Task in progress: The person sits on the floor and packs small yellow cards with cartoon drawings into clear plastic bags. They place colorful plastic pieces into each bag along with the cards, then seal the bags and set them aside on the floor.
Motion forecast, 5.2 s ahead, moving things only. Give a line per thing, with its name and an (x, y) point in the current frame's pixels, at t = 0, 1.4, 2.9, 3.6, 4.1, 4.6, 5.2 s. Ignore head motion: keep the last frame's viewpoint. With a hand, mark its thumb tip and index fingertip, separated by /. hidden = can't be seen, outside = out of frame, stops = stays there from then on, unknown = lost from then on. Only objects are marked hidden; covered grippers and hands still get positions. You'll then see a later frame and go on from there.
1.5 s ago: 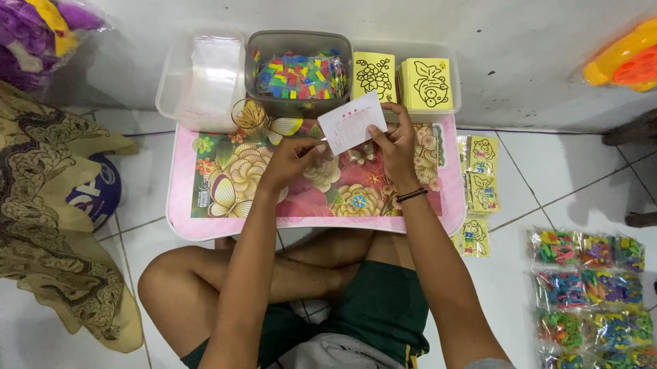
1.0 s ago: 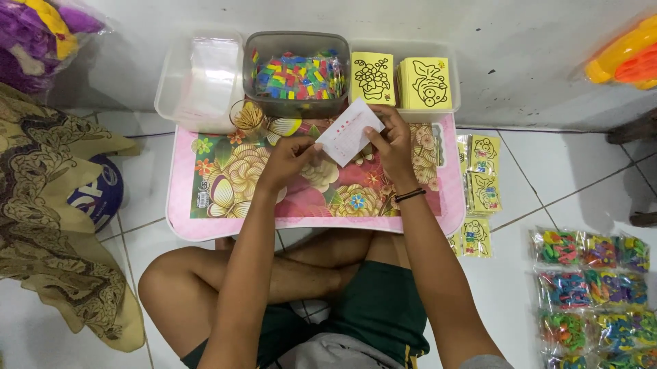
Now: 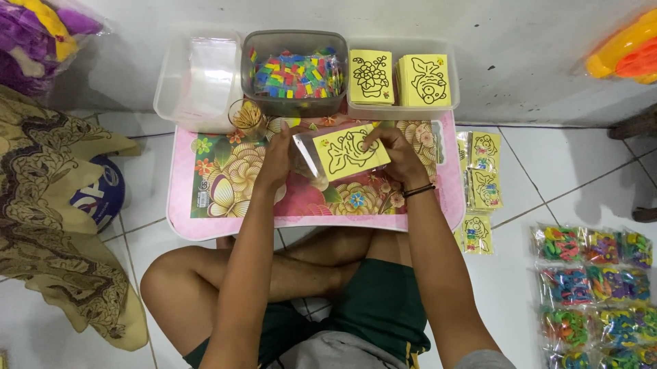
yellow card with fish drawing: (351, 152) (335, 139) (328, 142) (322, 138) stops
clear plastic bag: (331, 152) (347, 137) (340, 142) (335, 138) (331, 135) stops
left hand: (278, 121)/(310, 131) (320, 140)/(321, 138) (320, 152)/(320, 145) (317, 142)/(315, 143) (311, 138)/(309, 134) stops
right hand: (371, 151)/(368, 146) (360, 132)/(367, 123) (355, 139)/(360, 131) (366, 126)/(365, 133) (402, 114)/(394, 127) (336, 77)/(331, 79) (335, 59)/(316, 54)

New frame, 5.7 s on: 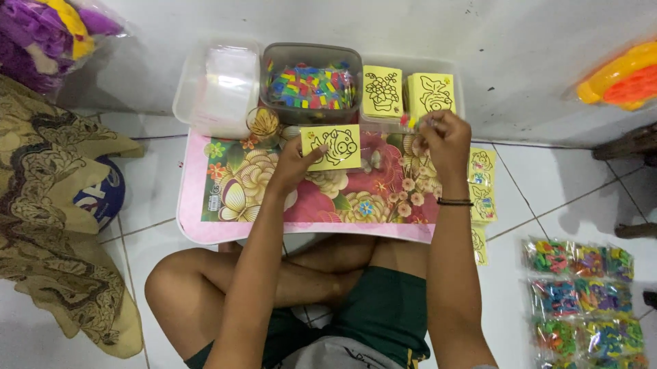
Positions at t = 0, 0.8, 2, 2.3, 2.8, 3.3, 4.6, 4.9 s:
yellow card with fish drawing: (331, 148) (335, 152) (341, 163) stops
clear plastic bag: (343, 147) (347, 151) (352, 165) stops
small packet of colorful pieces: (410, 122) (355, 150) (336, 156) stops
left hand: (325, 149)/(323, 144) (327, 150)/(329, 152) (330, 163)/(333, 161) (326, 157)/(330, 162) (324, 154)/(330, 157) (322, 153)/(327, 157) (326, 157)/(331, 159) (322, 155)/(329, 154)
right hand: (423, 124)/(421, 121) (362, 150)/(367, 141) (346, 161)/(353, 147) (343, 159)/(362, 146) (345, 165)/(352, 142) (351, 162)/(366, 147) (338, 156)/(343, 153) (338, 157)/(344, 154)

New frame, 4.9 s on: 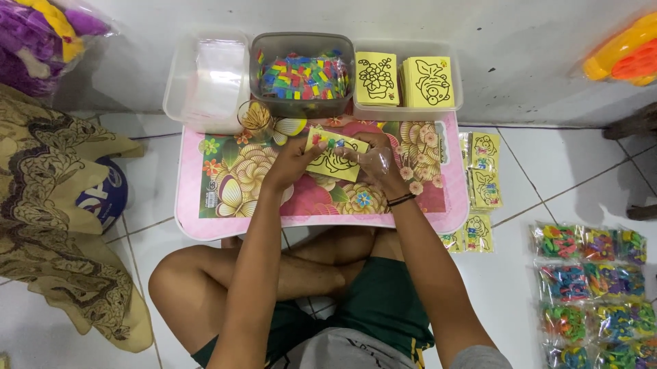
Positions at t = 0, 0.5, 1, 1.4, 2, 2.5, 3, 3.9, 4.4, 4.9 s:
yellow card with fish drawing: (336, 154) (329, 146) (328, 141) (338, 137) (343, 138) (336, 140) (329, 141) stops
clear plastic bag: (347, 157) (341, 148) (335, 143) (347, 136) (353, 137) (349, 139) (338, 141) stops
small packet of colorful pieces: (330, 142) (323, 135) (323, 129) hidden hidden hidden (321, 130) stops
thin wooden stick: hidden hidden hidden hidden hidden hidden (346, 91) (363, 126) (335, 132) hidden
left hand: (318, 147)/(325, 146) (313, 138)/(321, 137) (317, 135)/(321, 138) (310, 141)/(315, 130) (316, 140)/(313, 122) (314, 140)/(318, 138) (316, 135)/(322, 135) (308, 131)/(316, 134) (309, 132)/(318, 133) (322, 144)/(320, 136)
right hand: (331, 148)/(338, 144) (352, 149)/(357, 139) (321, 100)/(317, 95) (270, 128)/(271, 122) (262, 133)/(266, 129) (265, 116)/(264, 114) (338, 89)/(339, 87) (354, 134)/(358, 132) (343, 142)/(345, 135) (344, 141)/(346, 135)

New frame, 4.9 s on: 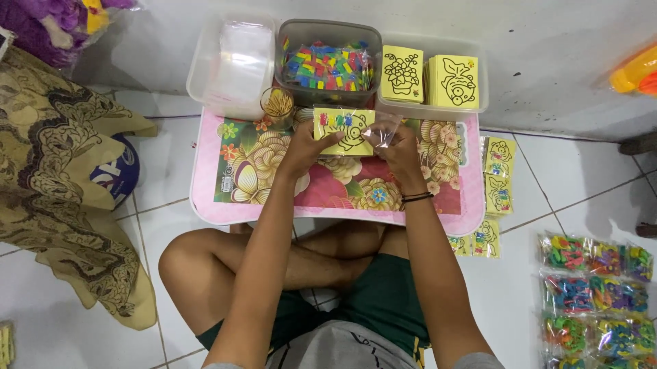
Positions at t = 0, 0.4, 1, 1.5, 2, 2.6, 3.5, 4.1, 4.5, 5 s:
yellow card with fish drawing: (344, 132) (344, 131) (342, 129) (350, 122) (362, 160) (351, 153) (348, 156) (349, 154) (349, 148) (350, 146)
clear plastic bag: (355, 132) (355, 131) (355, 129) (359, 119) (361, 148) (353, 142) (348, 153) (349, 152) (349, 147) (350, 146)
small packet of colorful pieces: (336, 120) (336, 119) (334, 118) (338, 118) (355, 168) (344, 162) (340, 163) (341, 162) (342, 157) (342, 155)
left hand: (340, 135)/(338, 127) (340, 134)/(337, 127) (338, 132)/(336, 124) (342, 134)/(341, 129) (344, 131)/(345, 129) (331, 121)/(330, 106) (336, 126)/(339, 122) (335, 124)/(336, 117) (333, 125)/(334, 117) (334, 123)/(334, 136)
right hand: (364, 134)/(367, 128) (362, 129)/(364, 129) (396, 130)/(372, 124) (382, 124)/(413, 104) (380, 127)/(403, 106) (363, 138)/(367, 115) (366, 133)/(368, 131) (371, 126)/(372, 137) (370, 128)/(370, 134) (368, 128)/(371, 132)

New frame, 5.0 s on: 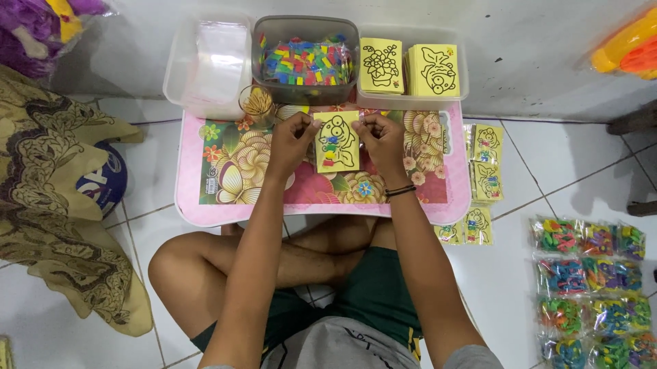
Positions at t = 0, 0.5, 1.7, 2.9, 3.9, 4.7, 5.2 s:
yellow card with fish drawing: (337, 141) (334, 141) (519, 170) (464, 220) hidden hidden hidden
clear plastic bag: (337, 141) (334, 141) (519, 170) (464, 220) hidden hidden hidden
small packet of colorful pieces: (330, 151) (327, 149) (502, 174) hidden hidden hidden hidden
left hand: (319, 120)/(319, 133) (314, 117)/(316, 132) (315, 124)/(316, 136) (330, 122)/(331, 140) (334, 125)/(332, 140) (320, 126)/(311, 141) (333, 126)/(330, 117)
right hand: (354, 123)/(358, 126) (350, 129)/(356, 131) (543, 165)/(548, 171) (460, 212)/(466, 211) (528, 134)/(548, 124) (216, 79)/(218, 75) (223, 93)/(227, 85)

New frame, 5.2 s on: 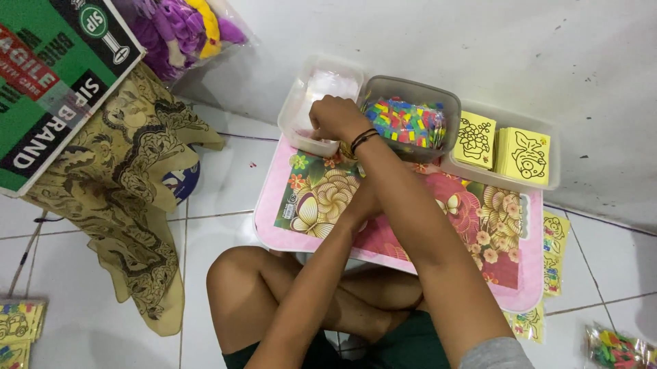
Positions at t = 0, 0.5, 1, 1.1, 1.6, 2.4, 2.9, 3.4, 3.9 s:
clear plastic bag: hidden (325, 110) (393, 111) (419, 130) (416, 204) (412, 204) (414, 197) stops
left hand: (404, 190)/(403, 181) (406, 189)/(401, 193) (406, 181)/(405, 184) (403, 178)/(404, 178) (405, 197)/(404, 198) (412, 203)/(410, 207) (406, 202)/(403, 200) (408, 200)/(403, 198) (407, 190)/(402, 190)
right hand: (315, 137)/(320, 132) (319, 126)/(320, 130) (419, 112)/(412, 105) (442, 133)/(438, 131) (440, 195)/(436, 195) (422, 203)/(429, 200) (431, 194)/(433, 188) (458, 184)/(455, 178) (438, 198)/(444, 189)

